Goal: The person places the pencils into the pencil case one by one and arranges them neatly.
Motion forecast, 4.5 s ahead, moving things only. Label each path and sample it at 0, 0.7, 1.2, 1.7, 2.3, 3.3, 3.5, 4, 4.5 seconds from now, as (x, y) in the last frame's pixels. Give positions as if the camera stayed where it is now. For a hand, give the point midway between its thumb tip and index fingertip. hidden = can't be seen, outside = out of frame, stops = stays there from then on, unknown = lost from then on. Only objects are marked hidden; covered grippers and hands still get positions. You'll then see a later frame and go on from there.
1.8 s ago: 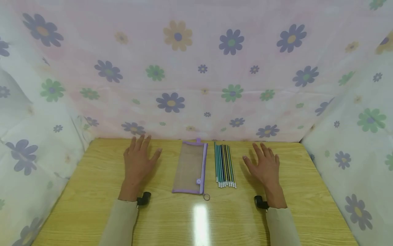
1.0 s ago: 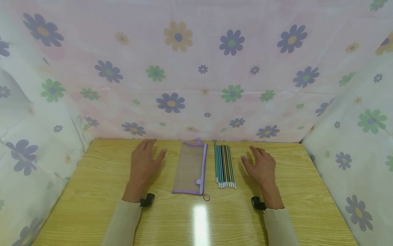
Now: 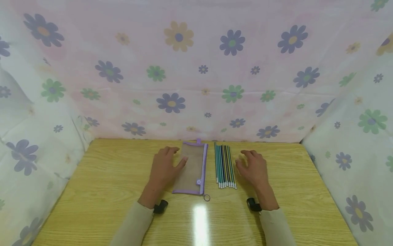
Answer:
yellow and black striped pencil: (233, 167) (233, 167) (233, 167) (232, 166) (234, 167) (236, 167) (234, 167) (229, 167) (221, 166)
left hand: (179, 154) (192, 162) (198, 167) (202, 170) stops
right hand: (235, 156) (232, 161) (231, 166) (230, 169) (232, 171) (232, 174) (231, 174) (225, 171) (218, 170)

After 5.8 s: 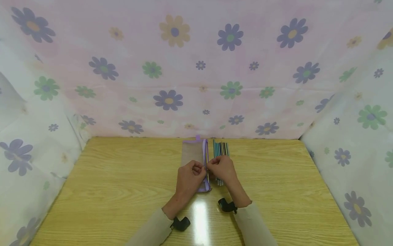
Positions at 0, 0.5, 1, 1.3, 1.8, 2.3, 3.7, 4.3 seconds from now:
teal and black striped pencil: (230, 163) (230, 163) (230, 163) (230, 163) (230, 163) (230, 164) (226, 163) (220, 164)
right hand: (204, 166) (204, 166) (209, 163) (217, 160) (226, 161) (226, 166) (222, 166) (216, 165)

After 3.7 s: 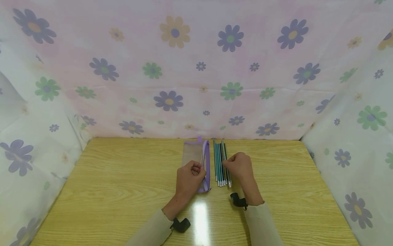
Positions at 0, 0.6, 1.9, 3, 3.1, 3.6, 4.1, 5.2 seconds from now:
teal and black striped pencil: (226, 164) (220, 164) (209, 166) hidden hidden hidden hidden hidden
right hand: (222, 166) (217, 166) (206, 165) (207, 163) (208, 162) (214, 159) (220, 157) (224, 161)

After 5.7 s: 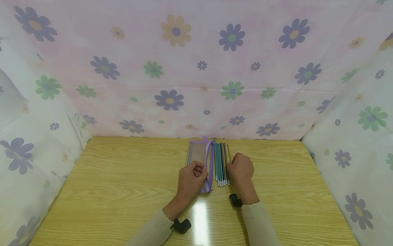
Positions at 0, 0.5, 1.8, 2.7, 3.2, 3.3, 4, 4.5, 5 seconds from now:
yellow and black striped pencil: (231, 165) (232, 165) (228, 165) (217, 165) (213, 165) (212, 165) (209, 165) hidden hidden
right hand: (228, 167) (229, 168) (225, 166) (214, 165) (209, 164) (208, 163) (208, 162) (213, 160) (220, 158)

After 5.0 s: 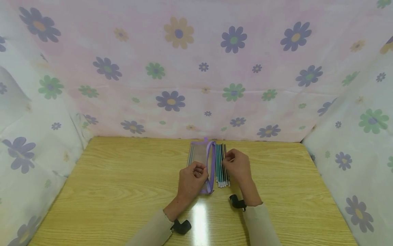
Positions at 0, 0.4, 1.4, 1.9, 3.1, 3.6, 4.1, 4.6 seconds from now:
black striped pencil: (227, 165) (227, 165) (232, 167) (232, 168) (229, 169) (223, 169) (218, 168) (214, 166)
right hand: (221, 159) (224, 160) (229, 170) (230, 170) (223, 169) (219, 166) (214, 165) (210, 163)

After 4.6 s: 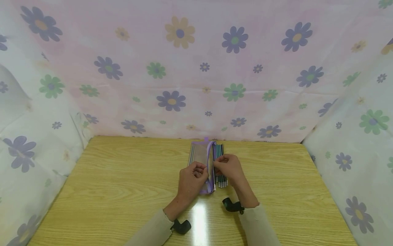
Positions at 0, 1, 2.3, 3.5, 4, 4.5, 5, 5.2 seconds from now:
right hand: (210, 163) (207, 163) (220, 160) (225, 165) (227, 169) (226, 169) (220, 166) (219, 166)

